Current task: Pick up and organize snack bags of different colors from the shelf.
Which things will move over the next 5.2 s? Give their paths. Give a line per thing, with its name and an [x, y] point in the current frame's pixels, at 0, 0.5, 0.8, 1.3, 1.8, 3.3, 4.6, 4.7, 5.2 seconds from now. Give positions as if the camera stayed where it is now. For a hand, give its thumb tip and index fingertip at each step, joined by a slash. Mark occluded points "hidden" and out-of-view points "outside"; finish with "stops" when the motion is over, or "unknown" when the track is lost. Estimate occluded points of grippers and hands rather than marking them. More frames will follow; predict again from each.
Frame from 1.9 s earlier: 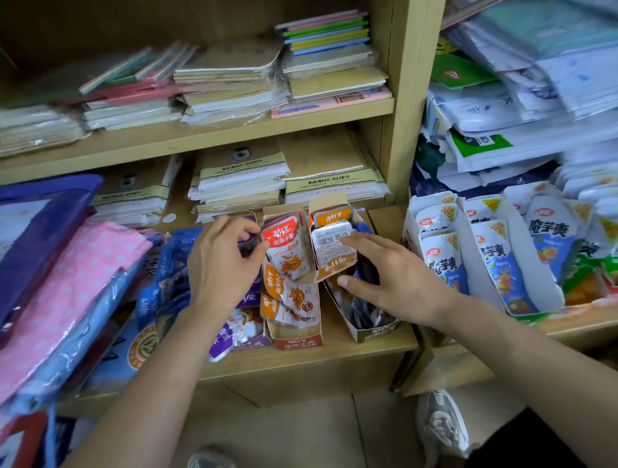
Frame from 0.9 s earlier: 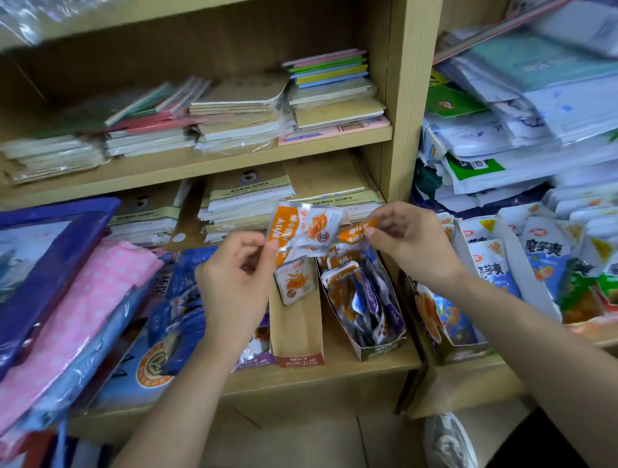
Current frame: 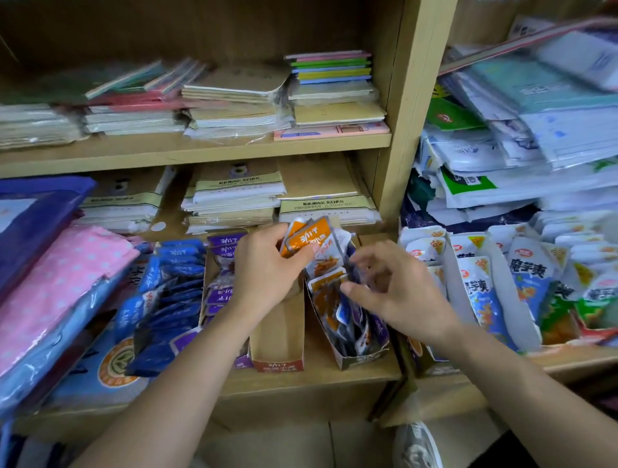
pair of orange snack bags: [317, 246] [308, 252] [320, 263] [314, 256] stops
purple snack bag: hidden hidden hidden [354, 314] [344, 328] [270, 263] [178, 257] [192, 262] hidden
blue snack bag: hidden hidden hidden hidden hidden [137, 272] hidden hidden [137, 309]
left hand: [317, 242]/[306, 244] [306, 247]/[298, 245] [323, 265]/[307, 252] [341, 297]/[342, 286] [340, 318]/[336, 303] [120, 273]/[102, 273] [160, 257]/[155, 254] [175, 261]/[172, 255] [262, 274]/[259, 256]
right hand: [344, 285]/[351, 253] [359, 317]/[359, 283] [360, 320]/[362, 267] [371, 344]/[358, 305] [374, 349]/[364, 327] [276, 262]/[287, 251] [284, 283]/[282, 261] [291, 287]/[288, 268] [370, 291]/[353, 260]

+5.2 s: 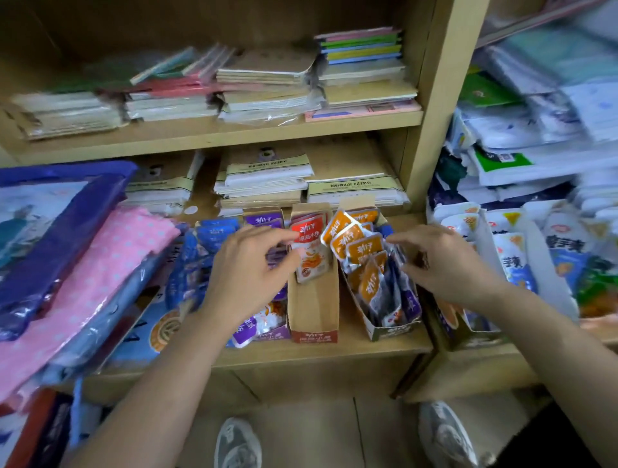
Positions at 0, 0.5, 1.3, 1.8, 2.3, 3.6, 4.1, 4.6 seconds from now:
blue snack bag: hidden hidden [296, 227] [229, 235] [259, 258] [200, 230] [228, 235] [216, 240]
purple snack bag: [408, 297] [413, 295] [414, 272] [355, 225] [320, 250] [276, 229] [272, 226] [261, 253]
bunch of orange snack bags: [377, 285] [385, 296] [369, 296] stops
left hand: [303, 246]/[298, 231] [378, 286]/[377, 280] [283, 231]/[278, 239] [212, 238]/[202, 231] [264, 244]/[250, 240] [192, 238]/[184, 228] [211, 236]/[214, 238] [202, 239]/[201, 224]
right hand: [404, 266]/[387, 236] [407, 301]/[400, 280] [419, 268]/[424, 274] [382, 231]/[385, 229] [342, 253]/[347, 250] [314, 222]/[309, 214] [302, 229]/[300, 216] [284, 254]/[275, 248]

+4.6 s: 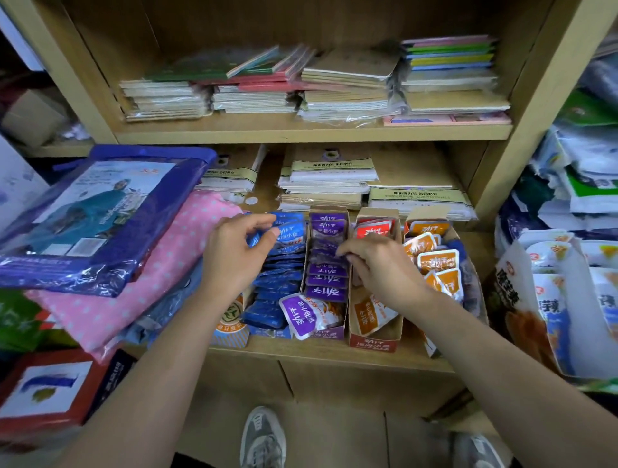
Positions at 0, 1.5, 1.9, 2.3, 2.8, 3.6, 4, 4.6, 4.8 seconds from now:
purple snack bag: [328, 251] [342, 244] [342, 244] [342, 244] hidden hidden hidden hidden hidden
blue snack bag: hidden [457, 255] [462, 255] [492, 224] [343, 224] [242, 233] [241, 251] [269, 260] [286, 250]
bunch of orange snack bags: [444, 287] [459, 305] [468, 313] [459, 308] stops
left hand: [273, 230]/[273, 215] [458, 299]/[441, 260] [440, 305]/[437, 294] [437, 300]/[436, 260] [337, 221]/[335, 213] [231, 230]/[224, 232] [227, 247]/[219, 253] [253, 255]/[254, 244] [270, 257]/[255, 228]
right hand: [350, 255]/[341, 248] [463, 265]/[459, 235] [484, 255]/[469, 240] [520, 214]/[521, 205] [397, 257]/[396, 233] [318, 316]/[311, 271] [314, 313]/[309, 272] [262, 304]/[272, 252] [287, 275]/[285, 280]

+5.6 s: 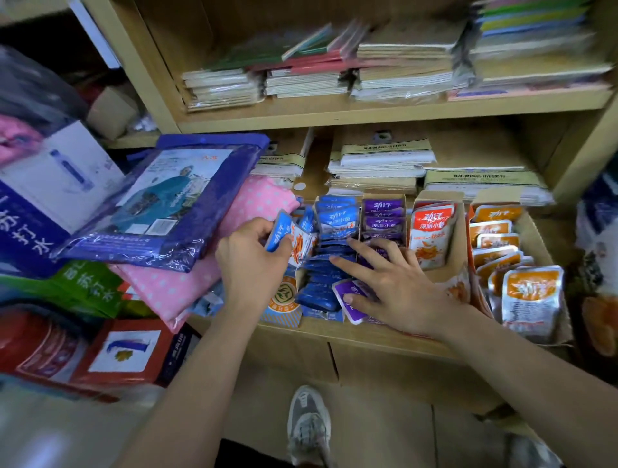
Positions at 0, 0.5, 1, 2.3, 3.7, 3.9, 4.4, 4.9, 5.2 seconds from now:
blue snack bag: [292, 239] [308, 235] [318, 234] stops
purple snack bag: [355, 299] [355, 299] [366, 302] [398, 250] [430, 275] [434, 281] [451, 271] [453, 262] [447, 261]
purple snack bag: hidden hidden hidden [396, 292] [386, 297] [393, 300] [374, 241] [391, 249] [390, 243]
orange snack bag: [456, 287] [456, 287] [440, 308] [535, 256] [573, 259] stops
left hand: [284, 235]/[279, 238] [303, 240]/[300, 233] [365, 338]/[374, 296] [374, 225]/[366, 230] [386, 314]/[376, 315] [394, 327]/[384, 314] [340, 225]/[330, 235] [386, 274]/[386, 258] [387, 266]/[385, 255]
right hand: [344, 293]/[334, 247] [407, 282]/[401, 245] [459, 307]/[438, 291] [526, 307]/[513, 254] [429, 269]/[434, 245] [432, 276]/[440, 255] [450, 262]/[456, 237] [463, 243]/[459, 235] [455, 244]/[457, 234]

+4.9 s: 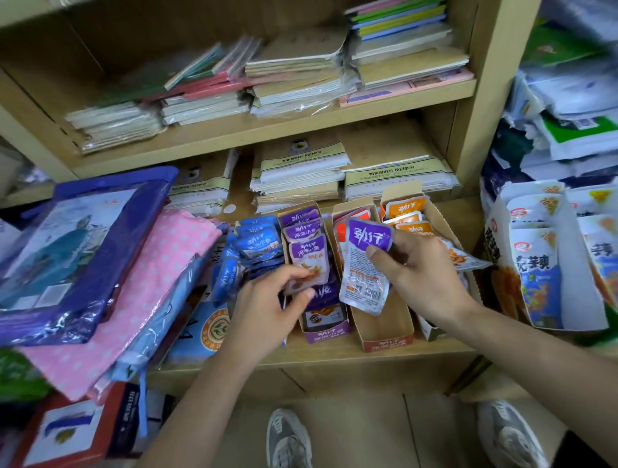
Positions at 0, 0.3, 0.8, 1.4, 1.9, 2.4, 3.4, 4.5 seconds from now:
purple snack bag: [366, 266] [362, 266] [335, 222] [317, 246] [310, 267] [299, 268] [291, 270] [291, 270]
purple snack bag: [309, 264] [307, 259] [280, 267] [278, 278] [280, 281] stops
orange snack bag: [458, 256] [458, 256] [458, 256] [458, 256] [458, 256] [458, 256] [449, 253] [483, 259]
left hand: [311, 290]/[309, 274] [311, 281]/[307, 271] [277, 277]/[266, 294] [269, 272]/[269, 266] [269, 269]/[273, 261] [270, 273]/[271, 265] [404, 273]/[390, 243] [409, 259]/[416, 235]
right hand: [368, 248]/[369, 238] [364, 249]/[368, 237] [346, 229]/[346, 205] [329, 249]/[337, 256] [318, 247]/[325, 262] [291, 274]/[299, 274] [444, 278]/[413, 244] [450, 286]/[449, 221]

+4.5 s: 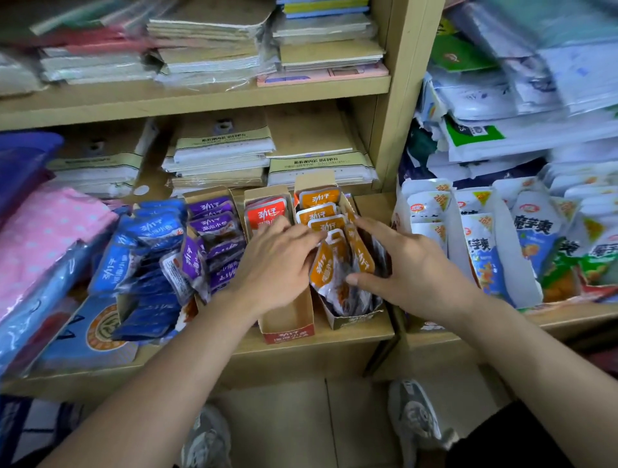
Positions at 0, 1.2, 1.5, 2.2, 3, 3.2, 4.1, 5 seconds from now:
bunch of orange snack bags: [338, 277] [341, 276] [344, 266] [349, 264] [350, 262] [355, 265] [324, 269] [324, 269]
left hand: [318, 250]/[327, 226] [324, 244]/[325, 234] [327, 255]/[333, 250] [325, 238]/[328, 213] [332, 238]/[333, 239] [327, 265]/[333, 255] [313, 260]/[303, 229] [281, 336]/[279, 308]
right hand: [347, 277]/[352, 213] [329, 324]/[349, 271] [329, 304]/[344, 245] [332, 293]/[341, 261] [339, 278]/[352, 223] [346, 280]/[363, 221] [334, 338]/[347, 249] [325, 319]/[332, 254]

